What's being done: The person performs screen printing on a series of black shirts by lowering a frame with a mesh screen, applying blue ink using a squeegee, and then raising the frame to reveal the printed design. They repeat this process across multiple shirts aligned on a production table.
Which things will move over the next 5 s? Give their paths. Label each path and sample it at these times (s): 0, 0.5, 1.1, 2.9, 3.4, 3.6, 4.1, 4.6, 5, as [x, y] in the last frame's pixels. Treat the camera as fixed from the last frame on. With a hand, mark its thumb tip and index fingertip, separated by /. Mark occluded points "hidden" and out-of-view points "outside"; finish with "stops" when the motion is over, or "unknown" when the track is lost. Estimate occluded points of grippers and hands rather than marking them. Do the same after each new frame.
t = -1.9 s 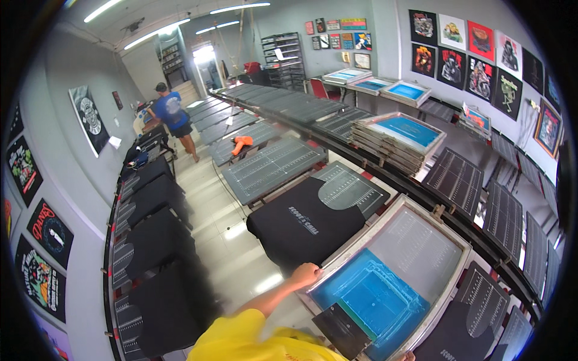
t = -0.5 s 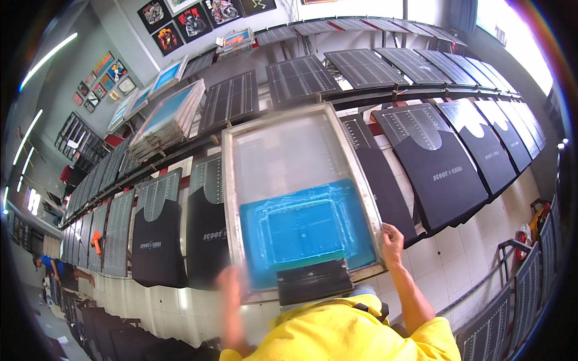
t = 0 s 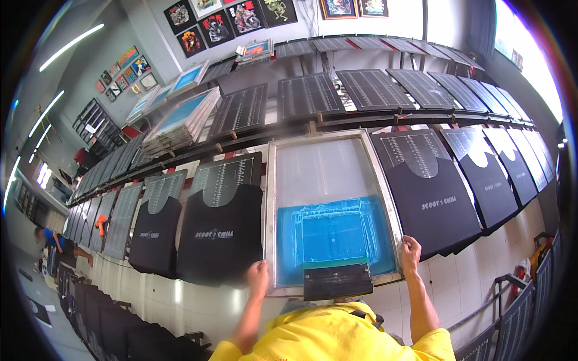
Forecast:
black squeegee with green blade: [337, 281] [338, 274] [337, 276] [337, 265] [347, 259] [349, 258] [352, 258] [345, 244] [332, 209]
left hand: [264, 261]/[265, 265] [266, 256]/[267, 263] [266, 257]/[266, 265] [341, 287]/[348, 296] [348, 288]/[352, 296] [350, 289]/[354, 295] [353, 287]/[357, 296] [345, 291]/[344, 304] [340, 290]/[337, 305]
right hand: [404, 242]/[402, 236] [403, 236]/[401, 231] [401, 237]/[400, 232] [362, 272]/[355, 258] [370, 264]/[364, 251] [373, 264]/[366, 251] [374, 262]/[366, 249] [369, 250]/[362, 236] [351, 211]/[349, 203]

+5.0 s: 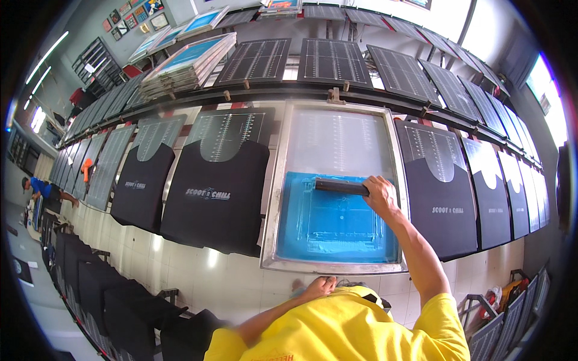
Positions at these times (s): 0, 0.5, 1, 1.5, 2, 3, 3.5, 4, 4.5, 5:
black squeegee with green blade: [346, 188] [341, 238] [338, 258] [339, 257] [344, 186] [342, 259] [342, 259] [338, 260] [341, 259] [344, 251]
left hand: [336, 276]/[329, 291] [335, 276]/[328, 290] [335, 276]/[327, 289] [334, 278]/[326, 290] [333, 277]/[325, 290] [331, 277]/[328, 282] [270, 243]/[271, 241] [260, 237]/[257, 232] [263, 240]/[256, 232] [314, 262]/[324, 244]
right hand: [365, 195]/[365, 186] [365, 244]/[365, 236] [364, 265]/[364, 258] [367, 261]/[364, 256] [365, 193]/[367, 188] [354, 278]/[362, 257] [406, 240]/[407, 233] [404, 241]/[403, 234] [402, 242]/[409, 232] [373, 265]/[368, 245]

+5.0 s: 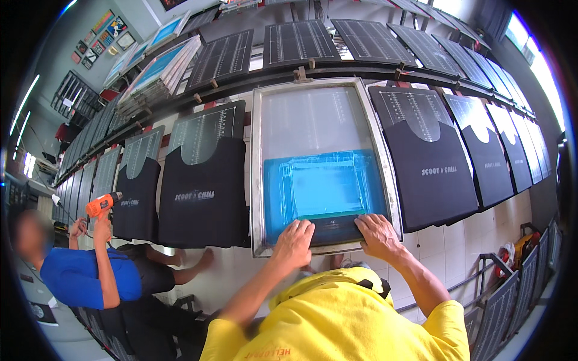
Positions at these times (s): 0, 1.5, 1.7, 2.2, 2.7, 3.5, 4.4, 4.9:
black squeegee with green blade: [332, 229] [327, 219] [324, 181] [331, 233] [326, 175] [326, 203] [327, 212] [327, 191]
left hand: [305, 245]/[311, 226] [293, 228]/[302, 213] [292, 188]/[299, 177] [299, 240]/[307, 227] [295, 181]/[301, 172] [295, 207]/[301, 196] [297, 217]/[304, 205] [296, 201]/[303, 188]
right hand: [366, 239]/[357, 219] [356, 220]/[352, 211] [353, 180]/[350, 178] [361, 233]/[357, 224] [355, 173]/[351, 170] [356, 201]/[351, 194] [358, 212]/[354, 204] [359, 191]/[355, 186]

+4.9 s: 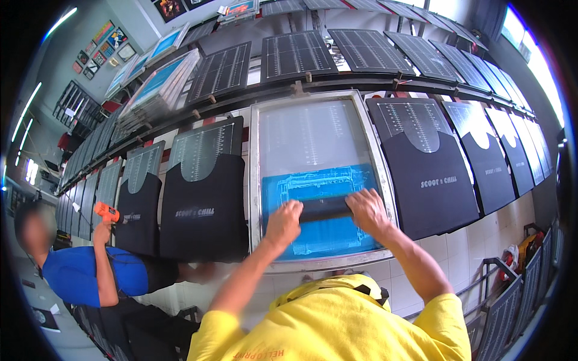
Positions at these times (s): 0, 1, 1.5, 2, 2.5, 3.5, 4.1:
black squeegee with green blade: [324, 208] [327, 254] [326, 255] [325, 256] [327, 254] [314, 183] [322, 241]
left hand: [294, 220]/[300, 207] [255, 243]/[246, 233] [249, 238]/[248, 240] [247, 236]/[247, 241] [311, 287]/[310, 296] [327, 270]/[324, 285] [326, 272]/[322, 287]
right hand: [356, 208]/[352, 203] [397, 227]/[401, 217] [396, 223]/[394, 220] [394, 224]/[394, 216] [351, 273]/[340, 254] [338, 185]/[335, 176] [347, 250]/[342, 236]

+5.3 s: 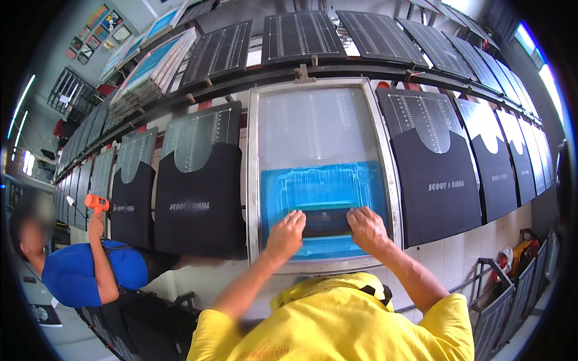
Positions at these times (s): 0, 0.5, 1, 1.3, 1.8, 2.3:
black squeegee with green blade: [326, 222] [325, 214] [324, 197] [323, 196] [327, 255] [327, 252]
left hand: [296, 230]/[303, 216] [294, 221]/[301, 207] [294, 204]/[302, 194] [292, 203]/[300, 192] [306, 270]/[306, 251] [255, 233]/[244, 224]
right hand: [354, 225]/[351, 216] [356, 217]/[353, 211] [353, 197]/[351, 193] [354, 200]/[350, 195] [344, 275]/[349, 249] [399, 224]/[403, 211]

